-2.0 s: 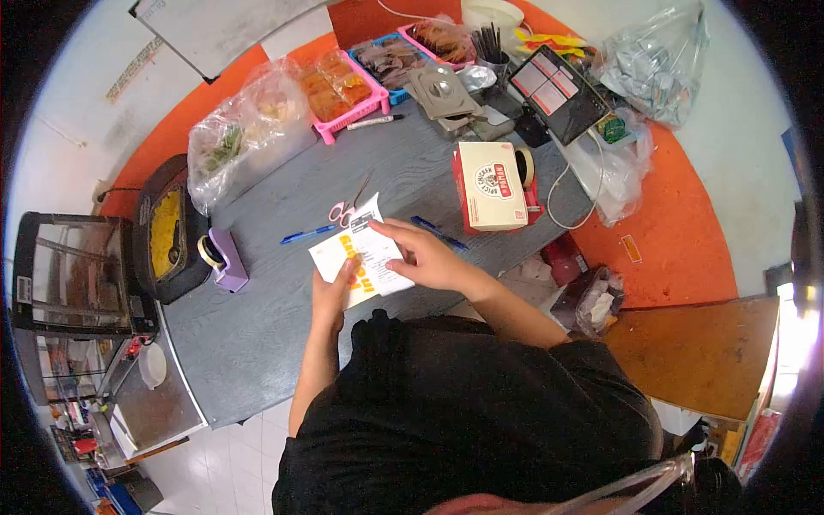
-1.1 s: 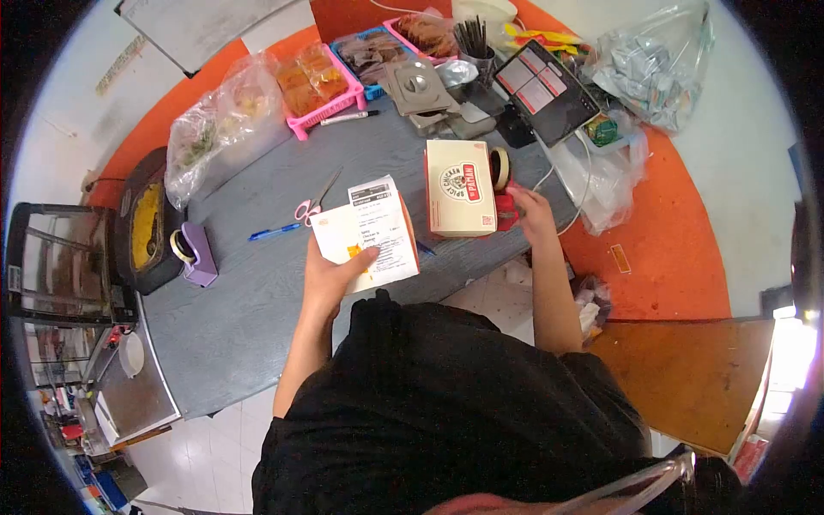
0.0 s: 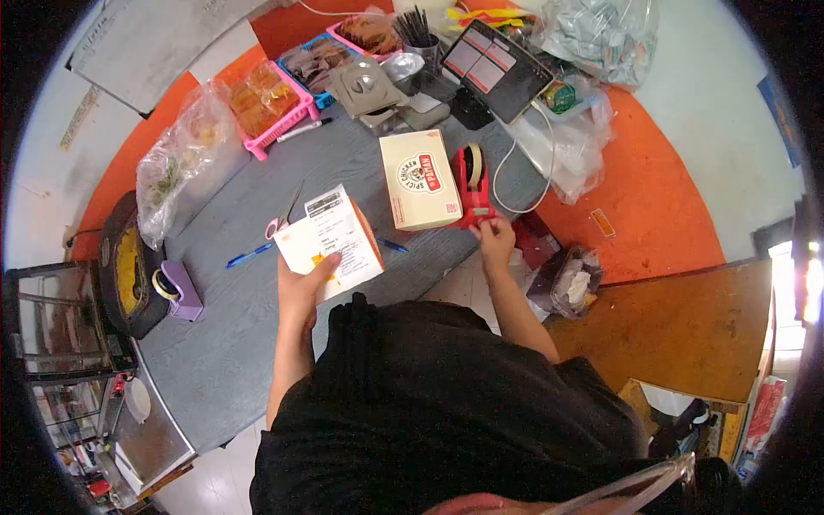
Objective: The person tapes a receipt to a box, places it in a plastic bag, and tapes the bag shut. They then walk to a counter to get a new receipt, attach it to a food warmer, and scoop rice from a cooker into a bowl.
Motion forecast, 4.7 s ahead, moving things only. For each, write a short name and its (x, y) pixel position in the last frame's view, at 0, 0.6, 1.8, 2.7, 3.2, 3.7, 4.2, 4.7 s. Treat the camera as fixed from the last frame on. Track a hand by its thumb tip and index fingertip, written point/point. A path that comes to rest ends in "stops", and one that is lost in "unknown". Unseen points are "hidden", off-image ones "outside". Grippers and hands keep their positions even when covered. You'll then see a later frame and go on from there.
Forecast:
small white food box with orange logo: (326, 251) (330, 267) (343, 293) (343, 267) (356, 288) (370, 280) (361, 265) (359, 266)
printed paper receipt: (340, 234) (360, 244) (337, 268) (339, 248) (355, 269) (378, 262) (376, 244) (390, 249)
left hand: (336, 255)/(310, 235) (349, 270)/(313, 234) (334, 302)/(332, 266) (335, 281)/(326, 263) (350, 297)/(343, 269) (368, 290)/(364, 264) (368, 271)/(356, 253) (373, 271)/(347, 250)
right hand: (483, 221)/(481, 226) (387, 250)/(409, 247) (395, 282)/(388, 281) (496, 214)/(491, 214) (389, 271)/(377, 194) (485, 185)/(499, 175) (500, 211)/(497, 210) (388, 245)/(401, 192)

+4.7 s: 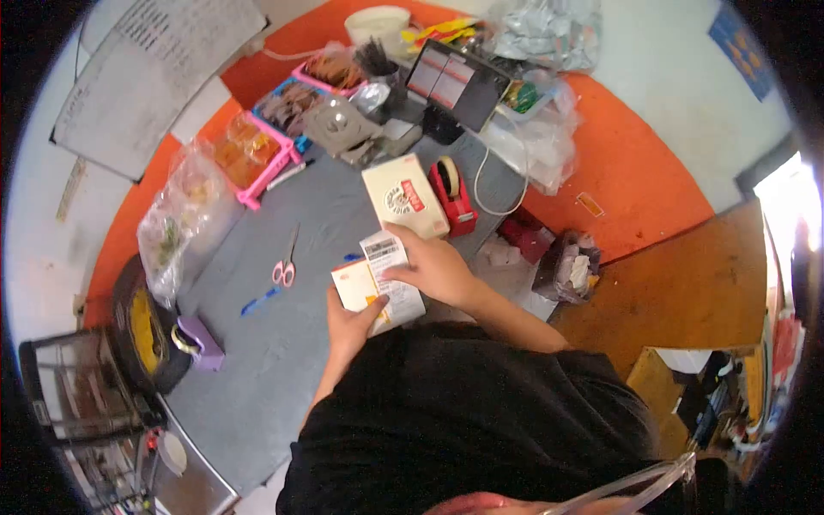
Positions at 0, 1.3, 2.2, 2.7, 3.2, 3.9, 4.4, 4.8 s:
small white food box with orange logo: (367, 294) (388, 207) stops
printed paper receipt: (391, 274) (407, 190) stops
clear plastic bag: hidden hidden (543, 158) (541, 153) (579, 117) (385, 355) (340, 341) (349, 328)
left hand: (381, 296)/(354, 281) (389, 217)/(390, 221) (385, 175)/(376, 165) (391, 207)/(382, 198) (448, 209)/(453, 209) (374, 372)/(387, 359) (267, 400)/(268, 390) (275, 378)/(249, 398)
right hand: (390, 271)/(392, 222) (414, 112)/(412, 97) (552, 139)/(551, 133) (547, 138)/(547, 134) (591, 88)/(588, 94) (423, 298)/(415, 295) (431, 319)/(396, 314) (396, 316)/(395, 315)

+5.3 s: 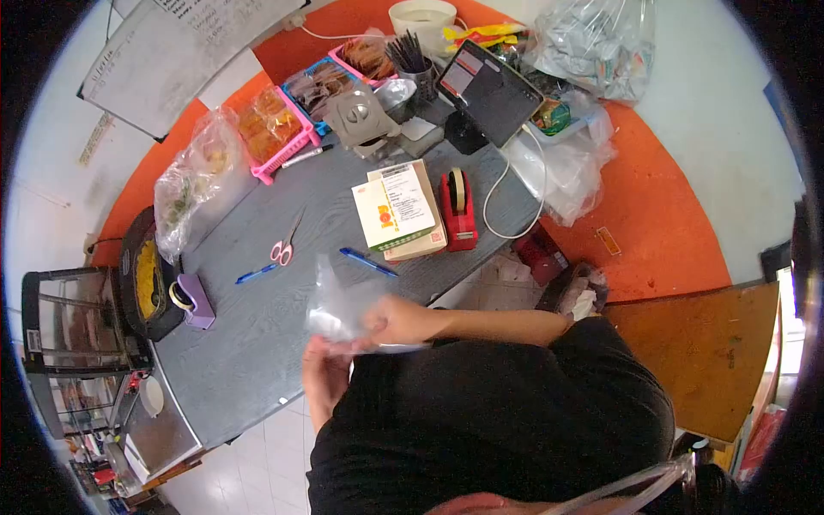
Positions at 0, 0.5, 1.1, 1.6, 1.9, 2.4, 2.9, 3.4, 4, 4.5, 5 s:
clear plastic bag: (341, 313) (351, 325) (323, 384) (320, 353) (321, 385) (342, 375) (281, 338) (304, 368) (326, 355) (333, 342) (347, 349)
left hand: (317, 336)/(329, 343) (282, 382)/(276, 394) (207, 434)/(235, 437) (283, 422)/(274, 408) (233, 419)/(256, 409) (273, 401)/(274, 408) (281, 378)/(271, 371) (227, 390)/(225, 393) (243, 391)/(247, 395) (243, 395)/(247, 392) (251, 414)/(253, 409)
right hand: (362, 336)/(385, 328) (419, 258)/(443, 255) (416, 338)/(420, 336) (359, 306)/(351, 299) (379, 363)/(405, 346) (372, 319)/(316, 293) (331, 340)/(300, 327) (371, 348)/(358, 351) (375, 330)/(363, 322) (346, 332)/(334, 330) (339, 305)/(329, 303)

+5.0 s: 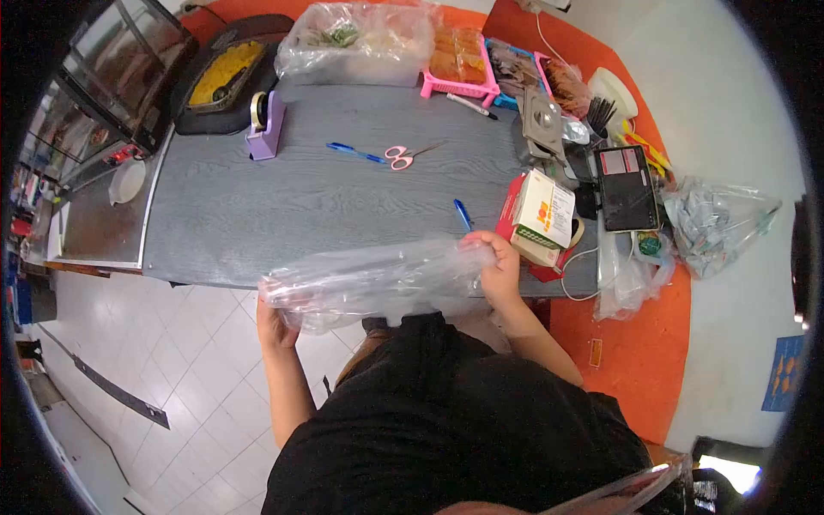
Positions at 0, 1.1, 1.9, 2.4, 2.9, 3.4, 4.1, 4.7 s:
small white food box with orange logo: (538, 215) (538, 215) (523, 220) (459, 249) (389, 260) (385, 249) stops
printed paper receipt: (560, 212) (560, 212) (539, 207) (455, 215) (375, 236) (373, 223) stops
cream and red chicken box: (529, 241) (529, 241) (529, 226) (443, 201) (387, 242) (414, 237) stops
clear plastic bag: (377, 283) (368, 255) (368, 255) (368, 255) (368, 255) (384, 276) (385, 276) (371, 259)
left hand: (272, 282)/(280, 277) (443, 223)/(426, 191) (516, 166)/(505, 185) (397, 213)/(387, 209) (344, 250)/(322, 238) (321, 249)/(318, 226) (360, 306)/(348, 292) (341, 318)/(326, 298)
right hand: (473, 247)/(467, 239) (458, 280)/(450, 273) (557, 245)/(528, 240) (500, 213)/(478, 212) (436, 223)/(434, 211) (440, 233)/(427, 215) (442, 271)/(438, 259) (555, 160)/(551, 159)

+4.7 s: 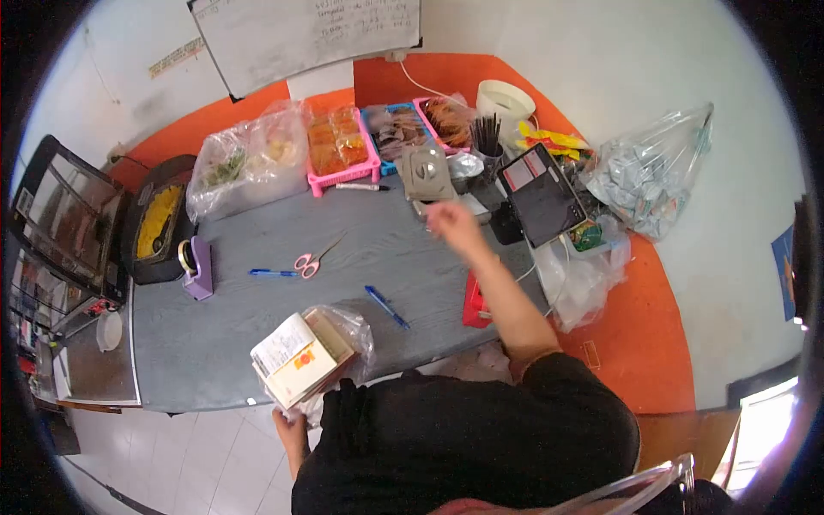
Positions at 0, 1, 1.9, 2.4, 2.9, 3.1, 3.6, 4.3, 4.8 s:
small white food box with orange logo: (297, 364) (297, 364) (297, 364) (297, 364) (297, 364) (297, 364) (297, 364) (277, 394) (312, 338)
printed paper receipt: (282, 344) (282, 344) (282, 344) (282, 344) (282, 344) (282, 344) (282, 344) (263, 379) hidden
cream and red chicken box: (327, 340) (327, 340) (327, 340) (327, 340) (327, 340) (327, 340) (327, 340) (314, 378) (337, 337)
clear plastic bag: (322, 358) (319, 363) (321, 362) (321, 362) (321, 362) (321, 362) (305, 363) (274, 380) (309, 348)
left hand: (301, 418)/(284, 404) (305, 407)/(296, 399) (318, 417)/(319, 414) (322, 414)/(332, 413) (319, 427)/(329, 434) (261, 398)/(264, 396) (256, 394)/(257, 396) (240, 400)/(241, 369) (328, 369)/(310, 342)
right hand: (430, 216)/(427, 216) (464, 151)/(462, 150) (461, 152)/(466, 151) (440, 149)/(442, 149) (346, 400)/(346, 389) (350, 334)/(351, 320) (356, 324)/(359, 322) (263, 358)/(255, 331) (273, 422)/(251, 398)

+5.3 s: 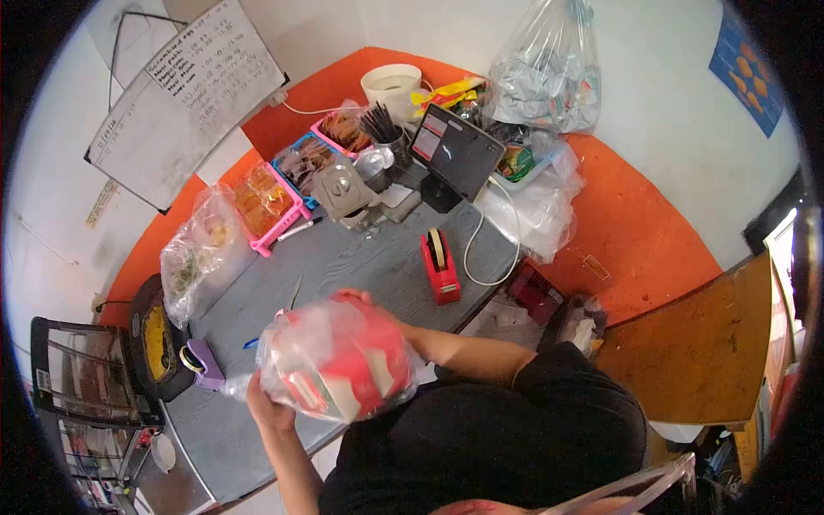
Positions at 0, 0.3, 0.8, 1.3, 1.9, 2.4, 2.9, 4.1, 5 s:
small white food box with orange logo: (299, 384) (307, 360) (338, 354) (339, 345) (347, 350) (338, 325) (338, 332) (336, 338) (335, 340)
cream and red chicken box: (345, 371) (344, 347) (356, 337) (360, 332) (360, 325) (359, 319) hidden (360, 335) (361, 339)
second cream and red chicken box: (380, 360) (374, 335) (374, 340) (379, 333) hidden hidden hidden hidden hidden
clear plastic bag: (332, 360) (332, 351) (344, 350) (345, 346) (349, 354) (331, 340) (328, 347) (337, 349) (337, 351)
left hand: (256, 366)/(267, 357) (294, 371)/(288, 366) (337, 359)/(324, 348) (332, 344)/(330, 350) (337, 352)/(339, 338) (320, 337)/(316, 331) (320, 342)/(317, 337) stops
right hand: (356, 304)/(340, 303) (384, 340)/(378, 358) (384, 200)/(382, 199) (381, 188)/(380, 185) (340, 335)/(340, 330) (331, 361)/(331, 352) (331, 337)/(324, 334) (440, 281)/(441, 285) (451, 300)/(466, 281)

